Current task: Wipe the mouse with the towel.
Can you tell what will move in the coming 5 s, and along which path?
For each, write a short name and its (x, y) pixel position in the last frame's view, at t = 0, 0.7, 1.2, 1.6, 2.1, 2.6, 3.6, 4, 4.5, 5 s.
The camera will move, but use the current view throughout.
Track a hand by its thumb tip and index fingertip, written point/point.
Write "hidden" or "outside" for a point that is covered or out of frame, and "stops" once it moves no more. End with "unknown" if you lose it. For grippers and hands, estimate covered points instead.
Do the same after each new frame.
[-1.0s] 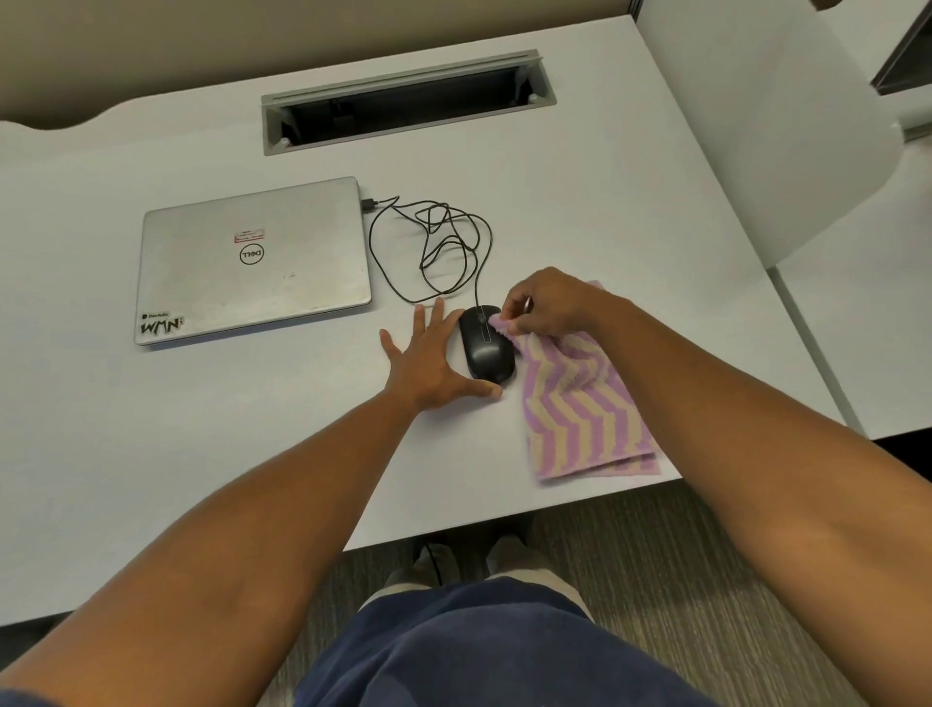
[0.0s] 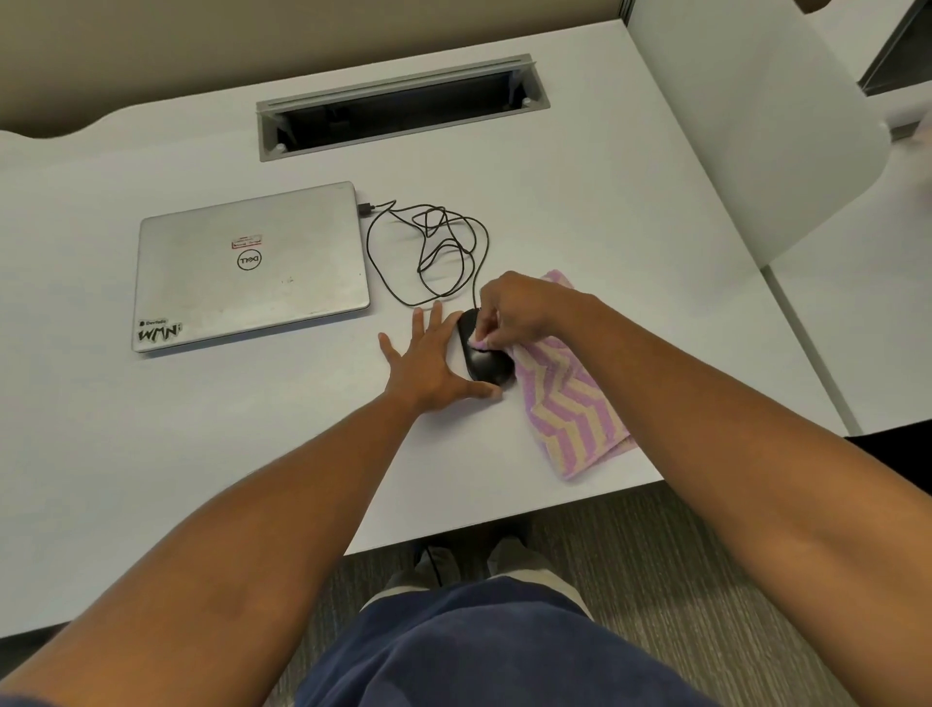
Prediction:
pink and yellow chevron towel: (568, 391) (583, 403) (571, 416) (582, 416) (571, 390) (569, 379) (578, 384) (549, 364) (559, 362) (560, 366)
right hand: (475, 347)/(475, 341) (508, 382)/(499, 379) (486, 388)/(482, 383) (503, 388)/(493, 383) (487, 329)/(487, 326) (487, 323)/(491, 320) (493, 351)/(487, 351) (463, 320)/(464, 319) (474, 318)/(476, 314) (474, 358)/(470, 347)

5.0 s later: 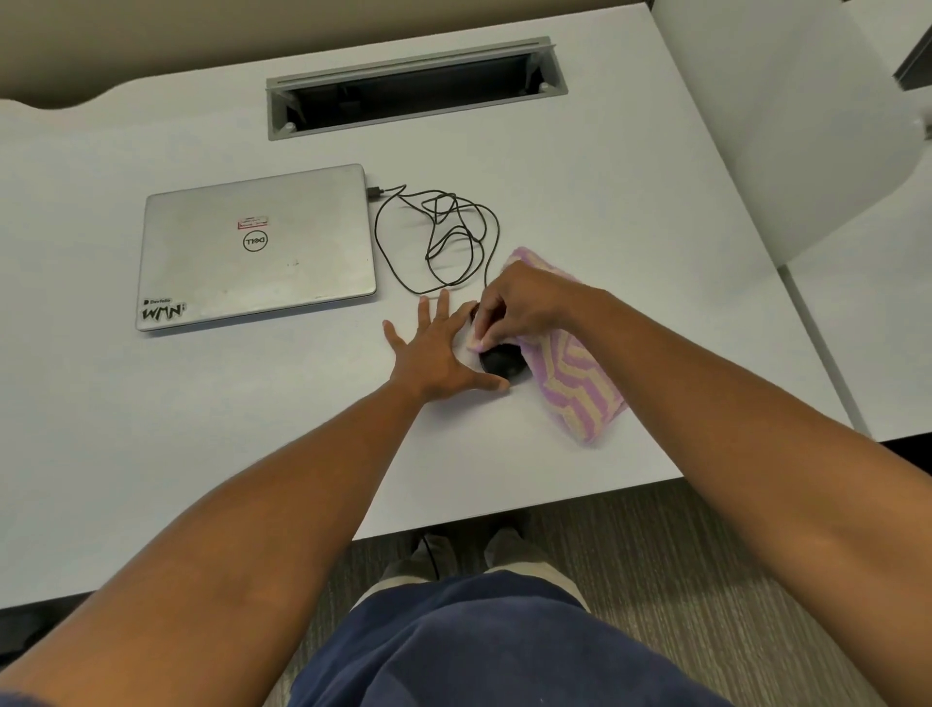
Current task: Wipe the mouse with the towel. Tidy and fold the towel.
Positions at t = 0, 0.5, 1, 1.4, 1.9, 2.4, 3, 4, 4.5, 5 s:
pink and yellow chevron towel: (568, 361) (605, 371) (615, 347) (605, 287) (590, 222) (589, 192) (579, 195) (591, 145) (625, 174) (633, 284)
left hand: (509, 386)/(475, 298) (508, 385)/(469, 298) (520, 318)/(464, 277) (582, 158)/(593, 198) (567, 130)/(594, 139) (576, 47)/(595, 74) (591, 35)/(619, 91) (632, 5)/(638, 42) (588, 148)/(570, 136) (597, 211)/(584, 221)
right hand: (480, 349)/(477, 338) (526, 364)/(517, 354) (539, 266)/(542, 257) (576, 170)/(579, 161) (599, 178)/(638, 118) (634, 148)/(645, 134) (632, 133)/(612, 127) (610, 67)/(609, 47) (655, 30)/(656, 17) (637, 176)/(646, 182)

